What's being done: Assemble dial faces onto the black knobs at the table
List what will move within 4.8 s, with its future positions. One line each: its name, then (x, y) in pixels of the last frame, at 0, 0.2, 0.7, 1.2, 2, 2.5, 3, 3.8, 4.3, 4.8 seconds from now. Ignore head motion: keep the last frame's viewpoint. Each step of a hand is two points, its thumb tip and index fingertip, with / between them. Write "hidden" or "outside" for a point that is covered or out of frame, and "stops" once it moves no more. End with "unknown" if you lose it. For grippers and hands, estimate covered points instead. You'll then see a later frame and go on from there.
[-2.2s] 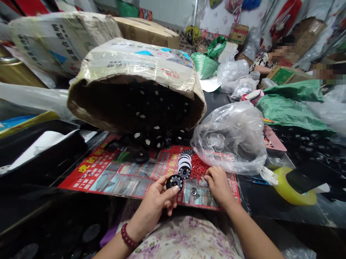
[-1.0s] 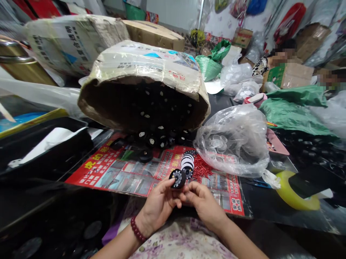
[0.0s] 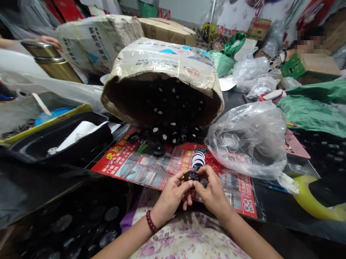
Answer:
black knob with dial face: (192, 178) (191, 178) (190, 173) (195, 177) (193, 178) (173, 197) hidden hidden hidden hidden
black knob: hidden hidden hidden hidden hidden hidden hidden hidden (155, 141) (189, 177)
round numbered dial face: (198, 169) (198, 169) (198, 169) (198, 169) (198, 169) (198, 169) (197, 168) (197, 169) (191, 177) (198, 181)
clear plastic cover: hidden hidden hidden (242, 155) (194, 177) (174, 195) hidden hidden hidden hidden
left hand: (195, 180)/(194, 171) (194, 180)/(195, 172) (195, 174)/(194, 170) (194, 172)/(194, 170) (200, 183)/(198, 173) (181, 198)/(182, 189) unknown
right hand: (197, 181)/(198, 177) (193, 182)/(199, 170) (197, 178)/(193, 177) (240, 157)/(236, 154) (198, 178)/(194, 169) (195, 187)/(191, 177) (200, 171)/(199, 166) (205, 171)/(197, 165) (197, 176)/(195, 176) (201, 174)/(200, 176)

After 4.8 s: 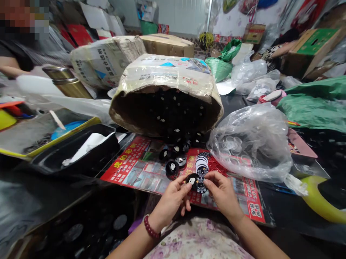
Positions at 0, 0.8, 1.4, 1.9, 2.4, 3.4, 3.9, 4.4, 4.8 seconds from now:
black knob: (192, 181) (196, 184) (197, 186) (198, 193) (196, 181) (195, 178) (201, 182) (202, 184) (201, 180)
round numbered dial face: (201, 185) (202, 185) (201, 187) (198, 184) (195, 181) (195, 178) (201, 181) (201, 182) (201, 180)
left hand: (193, 182)/(194, 176) (201, 187)/(198, 182) (201, 189)/(200, 184) (197, 198)/(200, 188) (196, 179)/(197, 179) (193, 177)/(198, 181) (204, 185)/(203, 175) (204, 185)/(204, 178) (202, 181)/(202, 175)
right hand: (204, 179)/(203, 180) (205, 180)/(204, 180) (202, 183)/(204, 183) (202, 193)/(202, 192) (218, 181)/(218, 184) (205, 191)/(206, 194) (206, 185)/(202, 187) (203, 187)/(207, 175) (202, 183)/(207, 177)

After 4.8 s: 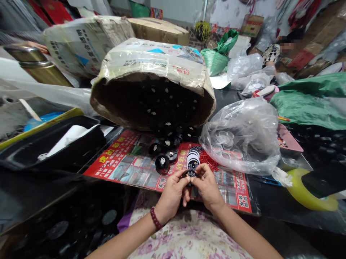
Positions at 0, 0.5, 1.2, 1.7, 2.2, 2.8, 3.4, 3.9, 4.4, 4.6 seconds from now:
black knob: (191, 175) (191, 176) (190, 179) (183, 181) (189, 178) (189, 176) (185, 189) (189, 190) hidden hidden
round numbered dial face: (191, 174) (191, 176) (190, 179) (183, 180) (189, 178) (189, 176) hidden hidden hidden hidden
clear plastic cover: hidden hidden hidden hidden (225, 153) (212, 156) (185, 187) (189, 189) hidden hidden
left hand: (192, 176)/(193, 170) (192, 178)/(193, 170) (188, 174)/(190, 173) (190, 180)/(187, 177) (182, 169)/(188, 172) (181, 169)/(188, 169) (190, 192)/(194, 181) (190, 196)/(196, 184) unknown
right hand: (192, 178)/(198, 172) (194, 181)/(190, 183) (217, 158)/(211, 155) (223, 155)/(223, 152) (227, 153)/(225, 146) (215, 161)/(212, 155) (188, 186)/(187, 182) (186, 190)/(185, 186) (196, 170)/(198, 169) (192, 167)/(196, 164)

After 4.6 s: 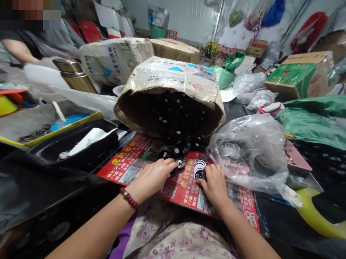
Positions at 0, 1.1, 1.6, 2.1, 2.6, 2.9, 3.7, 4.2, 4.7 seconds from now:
black knob: (172, 170) (188, 180) (192, 183) (194, 186) (194, 188) (194, 189) (190, 181) (190, 178) (192, 175)
round numbered dial face: (200, 176) (194, 183) (196, 185) (198, 187) (197, 188) (196, 188) (190, 181) (190, 178) (193, 174)
left hand: (168, 172)/(179, 165) (192, 180)/(189, 174) (196, 186)/(193, 182) (197, 188)/(193, 185) (198, 190)/(194, 186) (198, 189)/(195, 185) (195, 183)/(191, 177) (190, 178)/(191, 176) (191, 174)/(196, 177)
right hand: (200, 177)/(203, 174) (196, 180)/(197, 182) (198, 181)/(200, 181) (200, 183)/(201, 180) (199, 186)/(199, 182) (197, 185)/(195, 192) (220, 176)/(217, 178) (219, 176)/(216, 178) (203, 187)/(200, 189)

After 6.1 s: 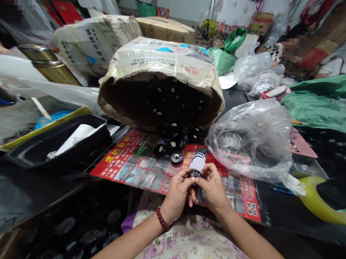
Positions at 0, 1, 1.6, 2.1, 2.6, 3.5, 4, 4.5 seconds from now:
black knob: (194, 176) (195, 181) (192, 177) (190, 187) hidden hidden hidden hidden
black knob: (177, 158) (177, 158) (177, 158) (177, 158) (177, 158) (166, 166) (163, 167) (172, 167)
round numbered dial face: (197, 165) (197, 165) (197, 165) (197, 165) (195, 167) (196, 166) (194, 163) (189, 176)
clear plastic cover: hidden hidden (193, 176) (190, 186) hidden hidden hidden hidden
left hand: (198, 176)/(198, 171) (204, 179)/(198, 173) (199, 180)/(198, 171) (196, 190)/(199, 182) (168, 165)/(162, 158) (165, 161)/(166, 163) (163, 164)/(165, 163) (168, 163)/(164, 156)
right hand: (197, 177)/(204, 172) (228, 152)/(228, 155) (198, 175)/(193, 171) (191, 186)/(190, 183) (191, 173)/(196, 169) (196, 170)/(198, 160) (199, 172)/(191, 167) (198, 179)/(187, 178)

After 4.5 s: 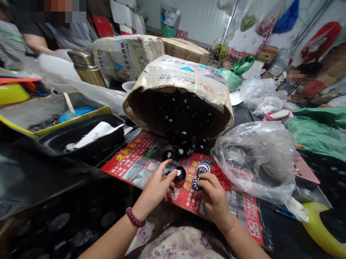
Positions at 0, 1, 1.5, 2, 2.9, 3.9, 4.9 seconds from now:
black knob: (180, 174) (180, 174) (195, 174) (187, 171) (199, 184) (202, 182) (193, 180)
round numbered dial face: (197, 184) (197, 182) (204, 181) (204, 182) (204, 185) (205, 180) (193, 180)
left hand: (178, 169)/(173, 162) (181, 171)/(179, 172) (194, 169)/(192, 171) (189, 169)/(186, 167) (201, 186)/(200, 181) (206, 188)/(203, 180) (191, 178)/(196, 183)
right hand: (205, 189)/(195, 186) (197, 185)/(195, 174) (210, 180)/(206, 178) (201, 193)/(202, 199) (203, 180)/(207, 185) (209, 181)/(207, 186) (204, 194)/(201, 198)

